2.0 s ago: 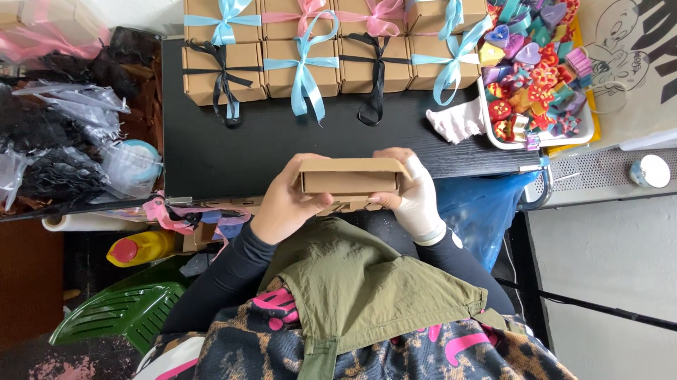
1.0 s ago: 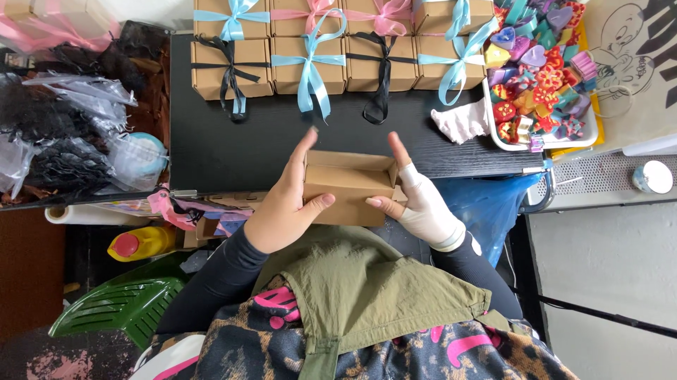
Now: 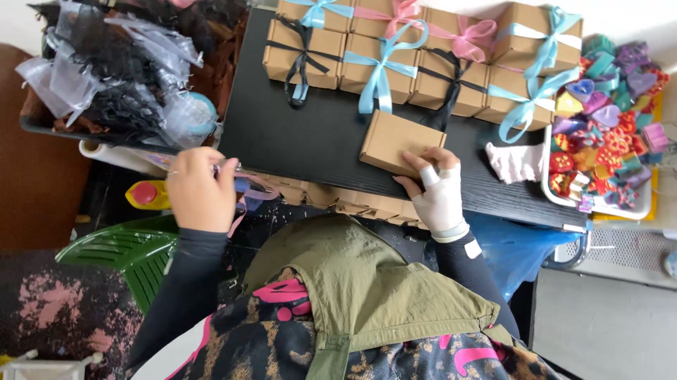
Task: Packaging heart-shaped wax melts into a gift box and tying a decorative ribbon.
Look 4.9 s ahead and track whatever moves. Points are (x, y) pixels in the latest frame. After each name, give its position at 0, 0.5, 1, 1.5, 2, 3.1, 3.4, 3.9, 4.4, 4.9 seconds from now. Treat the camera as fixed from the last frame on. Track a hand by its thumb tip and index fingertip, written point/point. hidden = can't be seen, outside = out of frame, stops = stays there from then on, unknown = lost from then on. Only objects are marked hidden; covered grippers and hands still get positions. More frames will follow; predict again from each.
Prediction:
sheer pink ribbon: hidden (200, 171) (202, 168) (206, 169) (211, 168) (202, 162) (212, 166) (207, 162) (183, 184) (235, 180)
left hand: (236, 163)/(220, 160) (210, 174)/(194, 174) (207, 167)/(193, 167) (207, 166)/(202, 163) (221, 172)/(200, 162) (221, 170)/(213, 174) (221, 167)/(207, 172) (193, 139)/(188, 143) (164, 192)/(149, 198) (287, 203)/(284, 200)
right hand: (399, 180)/(407, 155) (401, 179)/(409, 159) (402, 179)/(408, 160) (402, 177)/(407, 159) (404, 177)/(408, 158) (403, 176)/(409, 159) (402, 177)/(409, 159) (404, 176)/(409, 159) (406, 175)/(413, 159) (322, 231)/(311, 203)

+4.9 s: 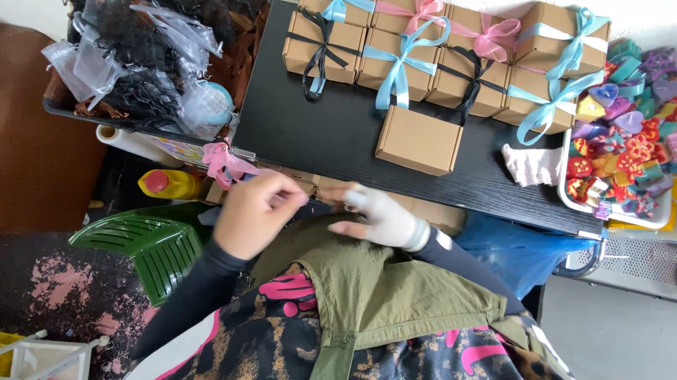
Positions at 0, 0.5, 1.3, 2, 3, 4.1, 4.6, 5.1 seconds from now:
small brown cardboard gift box: (419, 140) (419, 140) (419, 140) (418, 142) (403, 153) (376, 177) (385, 177) (403, 177)
sheer pink ribbon: (252, 172) (353, 194) (422, 212) (348, 211) hidden (422, 182) (432, 189) (432, 193)
left hand: (302, 198)/(299, 195) (334, 177)/(330, 171) (298, 176)/(309, 154) (307, 179)/(330, 186) (385, 164)/(389, 163) (371, 164)/(366, 151) (387, 170)/(356, 146) (410, 155)/(423, 122)
right hand: (335, 227)/(326, 199) (377, 227)/(374, 232) (563, 240)/(562, 243) (425, 167)/(454, 124) (392, 191)/(437, 154) (442, 183)/(450, 194) (461, 186)/(464, 198) (433, 199)/(446, 162)

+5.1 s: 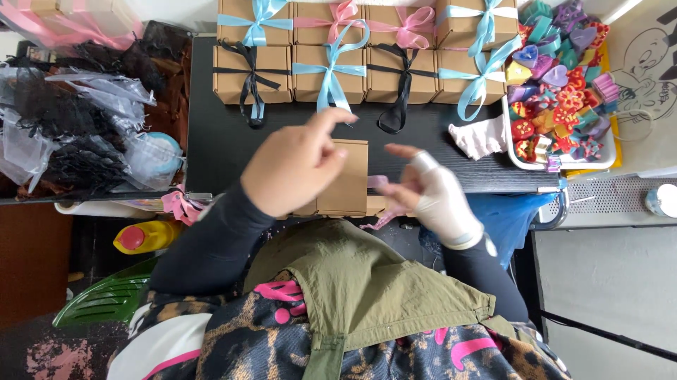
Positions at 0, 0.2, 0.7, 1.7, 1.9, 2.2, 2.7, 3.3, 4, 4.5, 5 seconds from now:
small brown cardboard gift box: (343, 177) (343, 177) (345, 175) (340, 167) (341, 167) (337, 161) (338, 170) (340, 170) (370, 177) (372, 180) (375, 182)
sheer pink ribbon: (378, 185) (369, 222) (385, 168) (418, 184) (399, 188) (406, 155) (355, 199) (358, 180) (369, 176) stops
left hand: (343, 154)/(347, 119) (402, 181)/(411, 139) (359, 223)/(379, 139) (354, 213)/(379, 160) (372, 214)/(380, 157) (372, 175)/(379, 154) (364, 166)/(356, 124) (365, 169)/(360, 123) (339, 178)/(348, 142) (342, 175)/(351, 145) (342, 175)/(352, 146)
right hand: (381, 190)/(388, 150) (371, 179)/(365, 169) (411, 136)/(391, 130) (493, 197)/(525, 137) (457, 218)/(472, 157) (335, 218)/(313, 177) (378, 133)/(383, 131) (375, 147)/(378, 163) (407, 191)/(416, 181) (409, 198)/(411, 211) (400, 196)/(406, 219)

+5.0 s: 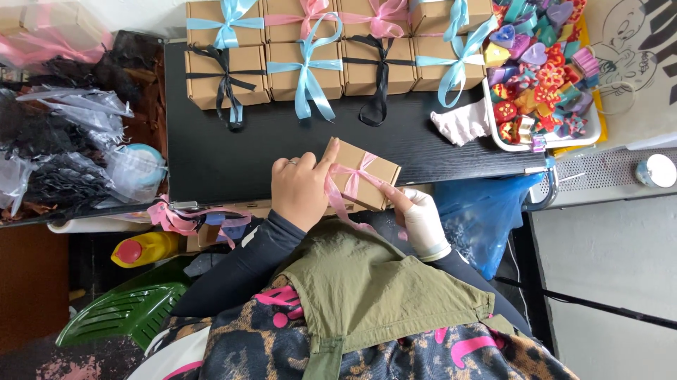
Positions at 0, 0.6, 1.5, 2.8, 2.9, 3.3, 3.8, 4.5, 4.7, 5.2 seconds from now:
small brown cardboard gift box: (362, 174) (365, 188) (422, 157) (347, 170) (347, 169) (343, 160) (343, 154) (339, 158) stops
sheer pink ribbon: (359, 173) (365, 186) (402, 158) (348, 170) (348, 167) (342, 154) (345, 151) (339, 153) stops
left hand: (329, 170)/(336, 140) (328, 177)/(337, 152) (356, 212)/(365, 221) (333, 171)/(321, 143) (336, 170)/(319, 138) (330, 160)/(296, 125) (336, 162)/(331, 149) (316, 139)/(323, 113) (297, 110)/(294, 97) (333, 166)/(323, 163)
right hand: (389, 187)/(397, 210) (400, 192)/(408, 212) (381, 193)/(395, 151) (380, 177)/(390, 191) (378, 166)/(384, 183) (386, 149)/(385, 162) (389, 143)/(385, 162) (387, 140)/(372, 158) (389, 142)/(385, 164) (386, 144)/(378, 163)

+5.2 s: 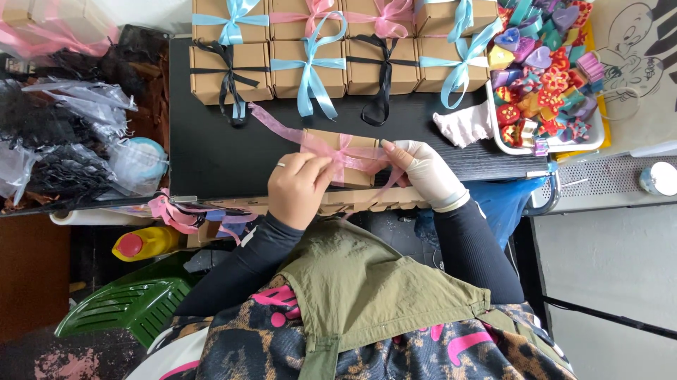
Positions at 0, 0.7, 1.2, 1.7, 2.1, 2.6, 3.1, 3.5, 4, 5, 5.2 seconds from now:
small brown cardboard gift box: (340, 158) (341, 155) (348, 159) (347, 160) (352, 165) (354, 158) (358, 154) (358, 168) (351, 160) (363, 168) (361, 168)
sheer pink ribbon: (341, 156) (344, 146) (355, 141) (353, 140) (356, 137) (356, 139) (356, 141) (356, 155) (353, 158) (361, 168) (360, 168)
left hand: (335, 166)/(325, 163) (344, 153)/(335, 147) (353, 150)/(349, 138) (353, 142)/(347, 131) (353, 142)/(349, 128) (356, 141)/(349, 128) (355, 139)/(348, 125) (371, 156)/(362, 131) (351, 178)/(361, 119) (314, 173)/(298, 183) (312, 171)/(298, 182)
right hand: (389, 145)/(380, 165) (384, 147)/(382, 168) (379, 97)/(391, 115) (387, 94)/(409, 110) (347, 191)/(351, 181) (358, 169)/(368, 157) (359, 169)/(367, 165) (411, 222)/(405, 226) (373, 183)/(386, 180) (381, 165)/(400, 165) (382, 166)/(381, 167)

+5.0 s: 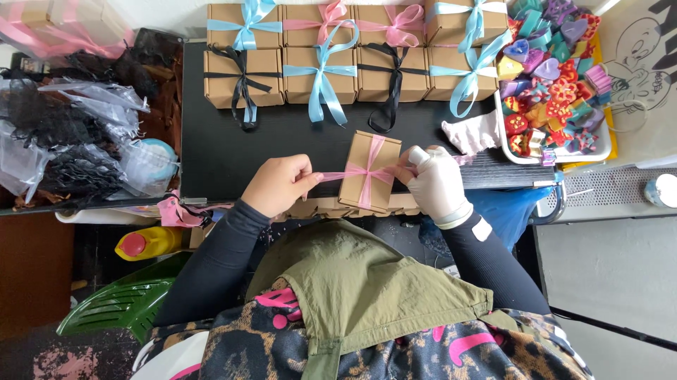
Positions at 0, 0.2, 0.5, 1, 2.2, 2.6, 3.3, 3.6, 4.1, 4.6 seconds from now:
small brown cardboard gift box: (369, 173) (368, 173) (368, 172) (369, 174) (371, 179) (359, 166) (364, 177) (366, 183) (366, 187) (363, 183)
sheer pink ribbon: (367, 173) (367, 173) (365, 172) (369, 176) (374, 183) (367, 176) (364, 185) (363, 187) (367, 191) (369, 183)
left hand: (321, 176)/(305, 185) (319, 174)/(304, 185) (326, 211)/(321, 217) (364, 184)/(381, 171) (369, 181)/(366, 171) (368, 174)/(378, 144) (362, 175)/(369, 171) (366, 181)/(370, 180) (368, 185)/(375, 184) (365, 183)/(353, 165)
right hand: (387, 170)/(406, 171) (388, 172)/(388, 172) (399, 178)/(382, 174) (395, 184)/(390, 183) (399, 172)/(410, 182) (363, 188)/(368, 187) (391, 181)/(397, 180) (383, 177)/(395, 180) (378, 185)/(394, 181) (382, 183)/(390, 179)

